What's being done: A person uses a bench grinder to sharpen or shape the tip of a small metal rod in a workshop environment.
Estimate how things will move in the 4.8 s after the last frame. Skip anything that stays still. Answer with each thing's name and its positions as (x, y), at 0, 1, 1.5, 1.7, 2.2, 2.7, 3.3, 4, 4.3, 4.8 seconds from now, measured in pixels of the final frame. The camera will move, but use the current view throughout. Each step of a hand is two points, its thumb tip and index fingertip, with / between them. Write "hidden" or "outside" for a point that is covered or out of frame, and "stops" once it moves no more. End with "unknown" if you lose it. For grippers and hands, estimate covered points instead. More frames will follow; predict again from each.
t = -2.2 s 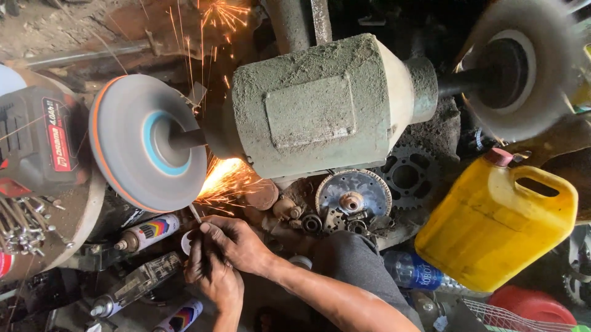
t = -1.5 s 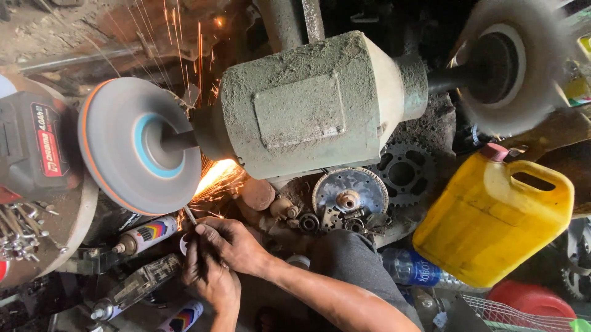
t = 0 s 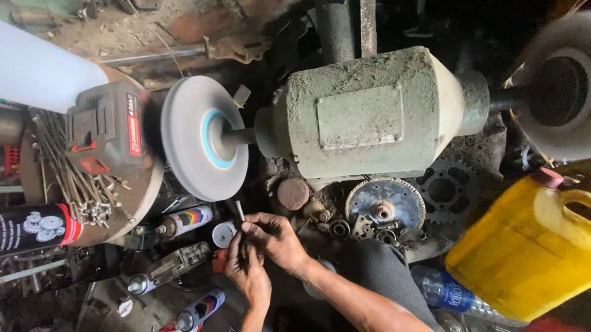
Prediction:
small metal rod: (242, 217) (239, 213) (241, 212) (241, 212) (241, 213) (240, 215) (237, 213) (238, 235) (249, 241) (243, 235)
left hand: (250, 244)/(245, 230) (240, 231)/(248, 239) (242, 230)/(249, 239) (244, 230)/(250, 235) (244, 231)/(251, 228) (239, 234)/(243, 227) (243, 232)/(245, 229) (245, 250)/(246, 240) (243, 250)/(243, 241) (245, 245)/(248, 236)
right hand: (244, 225)/(240, 228) (245, 220)/(246, 223) (246, 219)/(247, 222) (246, 219)/(247, 224) (246, 220)/(246, 222) (245, 219)/(245, 221) (246, 221)/(245, 223) (244, 248)/(241, 237) (242, 251)/(233, 241) (244, 245)/(236, 237)

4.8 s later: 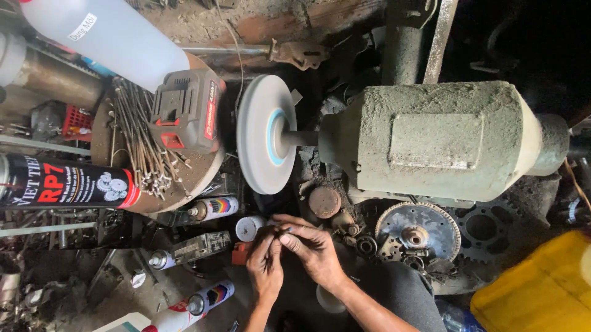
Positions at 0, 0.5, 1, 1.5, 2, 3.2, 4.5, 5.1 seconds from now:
small metal rod: (279, 231) (283, 212) (281, 210) (279, 209) (280, 206) (279, 207) (279, 205) (279, 216)
left hand: (276, 241)/(280, 233) (284, 230)/(287, 223) (281, 230)/(278, 225) (281, 226)/(286, 227) (281, 225)/(283, 223) (279, 226)/(281, 222) (278, 228)/(273, 225) (280, 233)/(277, 223)
right hand: (282, 240)/(275, 231) (285, 223)/(278, 217) (286, 217)/(283, 220) (284, 214)/(281, 217) (285, 212)/(283, 215) (285, 212)/(283, 215) (287, 211)/(283, 216) (282, 223)/(274, 213)

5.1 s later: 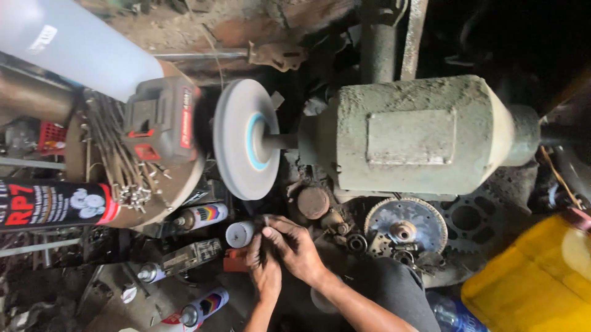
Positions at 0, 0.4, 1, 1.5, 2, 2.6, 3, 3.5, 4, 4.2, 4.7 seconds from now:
small metal rod: (265, 223) (267, 228) (267, 233) (278, 216) (277, 210) (277, 214) (273, 225) (274, 231) (275, 228) (274, 227) (268, 214)
left hand: (269, 240)/(265, 230) (267, 242)/(265, 234) (269, 242)/(273, 235) (281, 236)/(284, 225) (281, 230)/(285, 221) (281, 232)/(285, 223) (273, 233)/(278, 227) (275, 231)/(277, 218) (273, 233)/(277, 223) (277, 233)/(276, 223) (271, 233)/(272, 224)
right hand: (266, 231)/(258, 221) (263, 236)/(255, 223) (266, 240)/(261, 226) (281, 225)/(275, 214) (281, 220)/(279, 216) (280, 224)/(277, 217) (273, 233)/(273, 223) (274, 234)/(271, 226) (274, 233)/(269, 224) (274, 232)/(270, 223) (271, 226)/(266, 219)

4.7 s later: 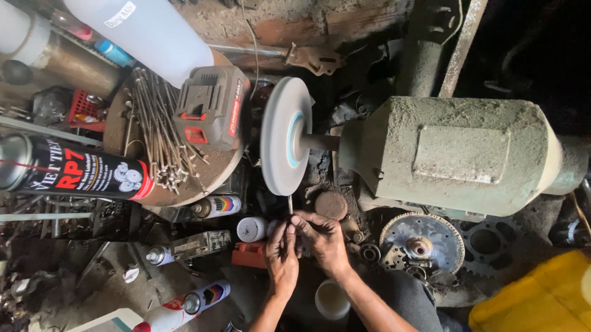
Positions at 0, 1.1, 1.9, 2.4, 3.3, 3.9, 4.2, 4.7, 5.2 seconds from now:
right hand: (295, 222)/(290, 216) (295, 217)/(298, 211) (296, 216)/(304, 218) stops

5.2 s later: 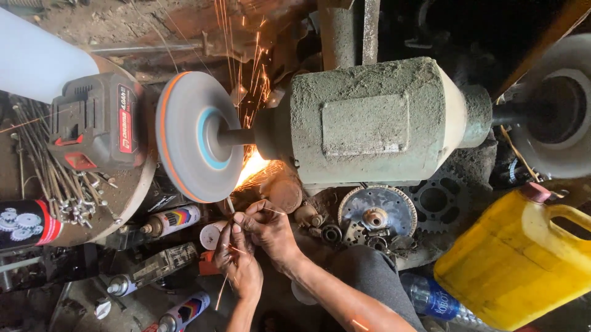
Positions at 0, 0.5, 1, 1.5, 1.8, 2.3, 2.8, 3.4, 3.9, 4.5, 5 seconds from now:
small metal rod: (233, 211) (233, 211) (232, 211) (236, 213) (232, 246) (212, 272) (305, 283) (308, 285) (309, 285) (313, 286) (284, 273)
left hand: (236, 227)/(240, 221) (237, 229)/(242, 224) (238, 227)/(238, 219) (238, 233)/(239, 226) (237, 265)/(234, 252) (217, 285)/(216, 281) (294, 281)/(306, 282) (302, 298)/(300, 287) (304, 298)/(305, 298) stops
right hand: (238, 216)/(250, 219) (238, 215)/(250, 219) (238, 218)/(250, 219) (242, 220)/(247, 221) (231, 266)/(234, 248) (256, 230)/(269, 248) (257, 243)/(258, 233) (261, 243)/(261, 233) (265, 250)/(269, 248) (263, 246)/(265, 239) (272, 244)/(268, 239)

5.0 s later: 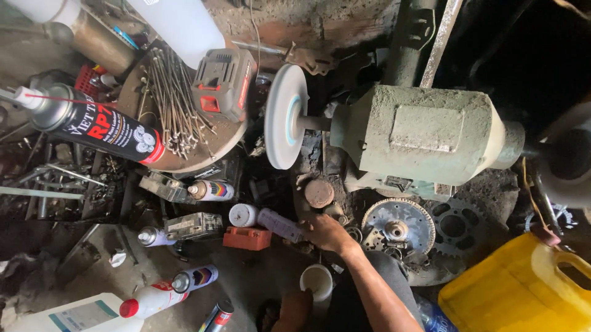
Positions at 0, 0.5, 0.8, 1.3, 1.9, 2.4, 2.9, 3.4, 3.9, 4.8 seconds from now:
small metal rod: (298, 264) (272, 223) (280, 224) (287, 217) (290, 194) (295, 215) (287, 199) (283, 191) stops
left hand: (307, 298)/(307, 297) (263, 244)/(264, 243) (272, 242)/(273, 241) (283, 231)/(286, 222) (293, 211)/(297, 205) (295, 219)/(301, 217) (286, 216)/(287, 210) (282, 213)/(281, 203) (282, 209)/(285, 201) (284, 209)/(284, 200)
right hand: (301, 229)/(297, 225) (304, 233)/(288, 220) (283, 226)/(274, 220) (285, 221)/(282, 220) (294, 198)/(284, 201) (296, 200)/(287, 208) (289, 205)/(283, 199) (288, 199)/(281, 194) stops

